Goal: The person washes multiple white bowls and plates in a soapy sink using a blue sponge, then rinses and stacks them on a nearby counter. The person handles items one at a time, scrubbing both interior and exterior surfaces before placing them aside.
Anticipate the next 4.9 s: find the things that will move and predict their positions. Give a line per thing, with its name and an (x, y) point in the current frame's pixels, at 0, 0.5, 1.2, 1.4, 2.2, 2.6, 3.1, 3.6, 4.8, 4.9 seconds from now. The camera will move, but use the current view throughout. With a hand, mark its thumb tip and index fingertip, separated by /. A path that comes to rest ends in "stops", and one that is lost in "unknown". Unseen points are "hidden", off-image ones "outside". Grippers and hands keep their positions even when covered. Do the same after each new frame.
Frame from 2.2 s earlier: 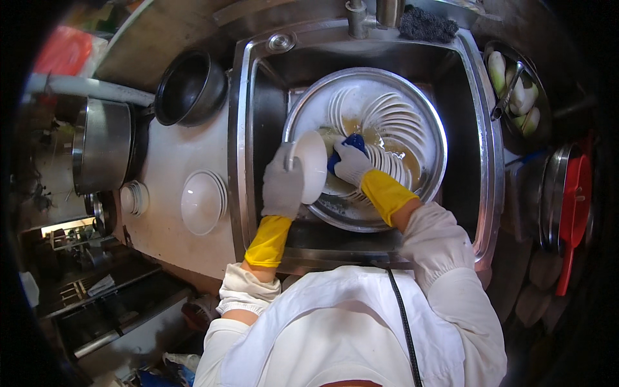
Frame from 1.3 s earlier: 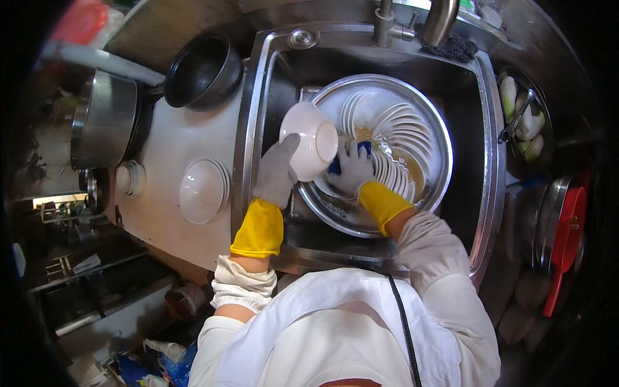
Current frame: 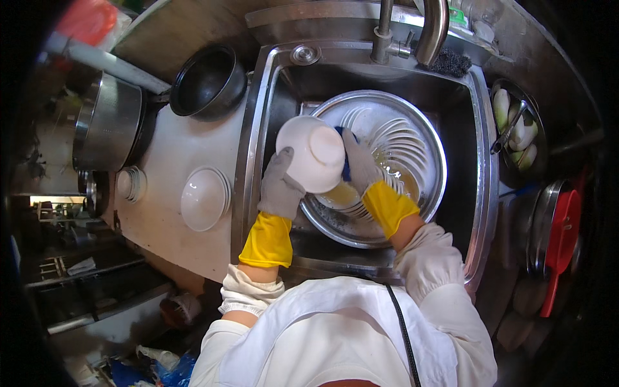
blue sponge cloth: (344, 150) (318, 140) (349, 179) (346, 178) (347, 180) (285, 184) (359, 174) (351, 170) (331, 175) (332, 157)
white bowl: (310, 154) (320, 169) (210, 181) (203, 192) (227, 166) (244, 164) (198, 198) stops
white bowl: (339, 191) (339, 191) (339, 191) (339, 191) (339, 191) (339, 191) (339, 191) (339, 191) (345, 169) (345, 173)
left hand: (286, 151)/(297, 143) (320, 160)/(316, 149) (210, 204)/(209, 201) (195, 211)/(186, 198) (186, 185)/(196, 175) (209, 183)/(213, 170) (214, 211)/(211, 205) (308, 205)/(308, 196) (327, 155)/(326, 159) (323, 159)/(322, 165)
right hand: (335, 134)/(337, 135) (314, 151)/(319, 131) (351, 160)/(349, 165) (346, 158)/(342, 163) (344, 180)/(344, 166) (295, 189)/(289, 170) (358, 171)/(358, 161) (353, 177)/(352, 160) (331, 183)/(332, 161) (334, 174)/(334, 150)

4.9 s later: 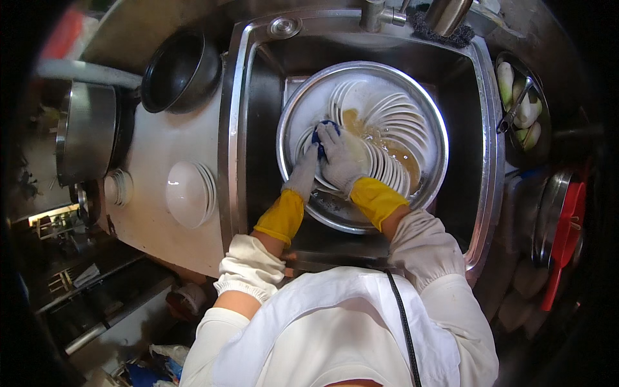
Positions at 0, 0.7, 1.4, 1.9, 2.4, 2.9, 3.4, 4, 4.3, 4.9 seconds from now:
blue sponge cloth: (322, 137) (324, 164) (322, 148) (329, 138) (338, 162) (343, 174) (332, 158) (338, 128) (327, 160) (369, 177)
white bowl: (338, 158) (323, 156) (319, 165) (322, 165) (292, 145) (319, 134) (294, 159) (311, 145) (317, 123) (336, 139)
left hand: (312, 140)/(312, 144) (304, 136)/(308, 140) (301, 145)/(294, 145) (302, 146)/(294, 144) (269, 136)/(268, 132) (314, 170)/(324, 156) (282, 159)/(287, 148) (295, 156)/(295, 137) (317, 139)/(315, 129) (297, 143)/(273, 114)
right hand: (325, 155)/(324, 128) (321, 179)/(313, 153) (318, 151)/(315, 139) (316, 154)/(313, 139) (329, 161)/(328, 144) (351, 101)/(332, 111) (329, 156)/(325, 148) (321, 125)/(322, 103) (327, 134)/(318, 136) (359, 148)/(351, 141)

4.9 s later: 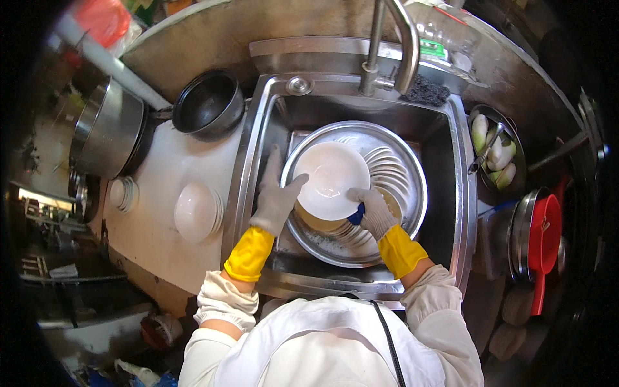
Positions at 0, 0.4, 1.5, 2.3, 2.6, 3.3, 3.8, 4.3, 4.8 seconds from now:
blue sponge cloth: (357, 214) (342, 217) (343, 189) (351, 191) (350, 187) (327, 180) (328, 191) (311, 199) (321, 198)
white bowl: (332, 181) (327, 187) (192, 211) stops
white bowl: (322, 213) (322, 213) (322, 213) (328, 200) (333, 195) (323, 200) (315, 197) (319, 201) (296, 191)
left hand: (300, 179)/(283, 154) (310, 200)/(305, 169) (326, 237)/(325, 233) (315, 215)/(306, 217) (327, 195)/(320, 184) (304, 183)/(307, 188) (304, 181)/(299, 185) (304, 186)/(299, 188) (287, 176)/(280, 174)
right hand: (349, 190)/(343, 186) (331, 192)/(331, 187) (337, 194)/(342, 194) (342, 196)/(346, 195) (336, 198)/(342, 198) (314, 199)/(316, 185) (314, 215)/(314, 204) (309, 209)/(309, 201) (313, 198)/(312, 190)

